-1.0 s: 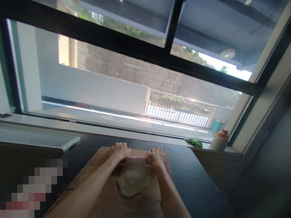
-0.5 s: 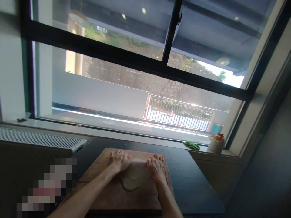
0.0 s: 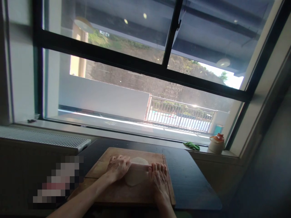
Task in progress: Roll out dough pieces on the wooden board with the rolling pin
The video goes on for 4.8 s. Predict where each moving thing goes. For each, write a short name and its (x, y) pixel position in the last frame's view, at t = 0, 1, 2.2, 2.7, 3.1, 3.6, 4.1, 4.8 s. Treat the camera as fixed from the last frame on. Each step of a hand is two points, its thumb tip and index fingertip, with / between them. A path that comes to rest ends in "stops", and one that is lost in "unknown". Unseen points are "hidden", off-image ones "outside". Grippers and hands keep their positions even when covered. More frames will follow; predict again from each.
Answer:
wooden rolling pin: (139, 168) (140, 163) (140, 163) (141, 163) (140, 167) (138, 169) (141, 164) (141, 164)
left hand: (131, 160)/(130, 163) (133, 156)/(131, 158) (134, 154)/(132, 156) (136, 152)/(134, 151) (133, 156)/(132, 156) (131, 158)/(131, 157) (135, 153)/(134, 153) (135, 152)/(134, 153)
right hand: (153, 169)/(152, 166) (152, 164)/(150, 166) (149, 168)/(149, 168) (148, 167)/(149, 166) (148, 175)/(149, 168) (149, 177)/(149, 172) (150, 168)/(150, 168) unknown

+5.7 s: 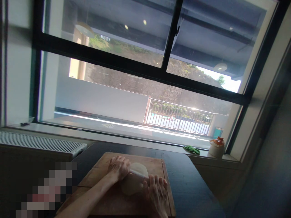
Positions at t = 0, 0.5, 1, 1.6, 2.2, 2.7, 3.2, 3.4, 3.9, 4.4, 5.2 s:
wooden rolling pin: (137, 175) (141, 170) (141, 174) (137, 180) (131, 186) (133, 173) (130, 172) (130, 177) (129, 182) (129, 171) (131, 168)
left hand: (130, 162)/(128, 166) (136, 156)/(133, 156) (136, 156)/(134, 156) (135, 159)/(132, 161) (126, 167)/(124, 161) (126, 165)/(126, 162) (130, 164)/(128, 161) (129, 169)/(127, 168) (131, 173)/(126, 177) (133, 157)/(130, 159) (132, 160)/(129, 164)
right hand: (148, 182)/(149, 181) (151, 174)/(151, 175) (150, 184)/(149, 176) (147, 199)/(145, 184) (140, 208)/(139, 193) (146, 161)/(147, 165) (144, 160)/(147, 161) (146, 166)/(148, 166) (147, 173)/(149, 174) (148, 159)/(149, 160) (147, 159)/(148, 161)

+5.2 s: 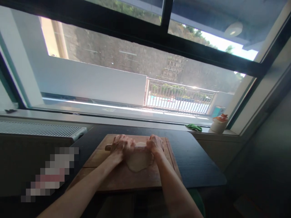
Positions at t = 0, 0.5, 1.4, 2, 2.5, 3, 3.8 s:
wooden rolling pin: (135, 147) (135, 145) (135, 146) (137, 143) (136, 142) (135, 148) (147, 150)
right hand: (150, 138)/(151, 140) (150, 134)/(150, 136) (149, 138)/(150, 139) (149, 132)/(150, 132) (149, 133)/(150, 133) (148, 142)/(148, 146) (155, 157)/(153, 156)

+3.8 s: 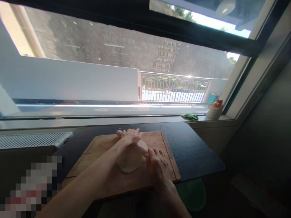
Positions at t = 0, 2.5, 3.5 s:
left hand: (142, 133)/(139, 131) (147, 135)/(144, 133) (133, 143)/(133, 140)
right hand: (149, 155)/(147, 154) (162, 153)/(160, 153) (156, 164)/(153, 161)

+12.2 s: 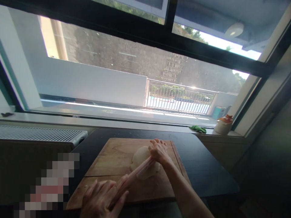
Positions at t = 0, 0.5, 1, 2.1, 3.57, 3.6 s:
wooden rolling pin: (135, 173) (135, 171) (137, 173) (144, 162) (145, 153) (144, 152)
right hand: (151, 145)/(150, 142) (142, 141)/(142, 140) (152, 147)/(151, 151) (157, 163)/(155, 166) (186, 154)/(180, 151) (186, 154)/(180, 151)

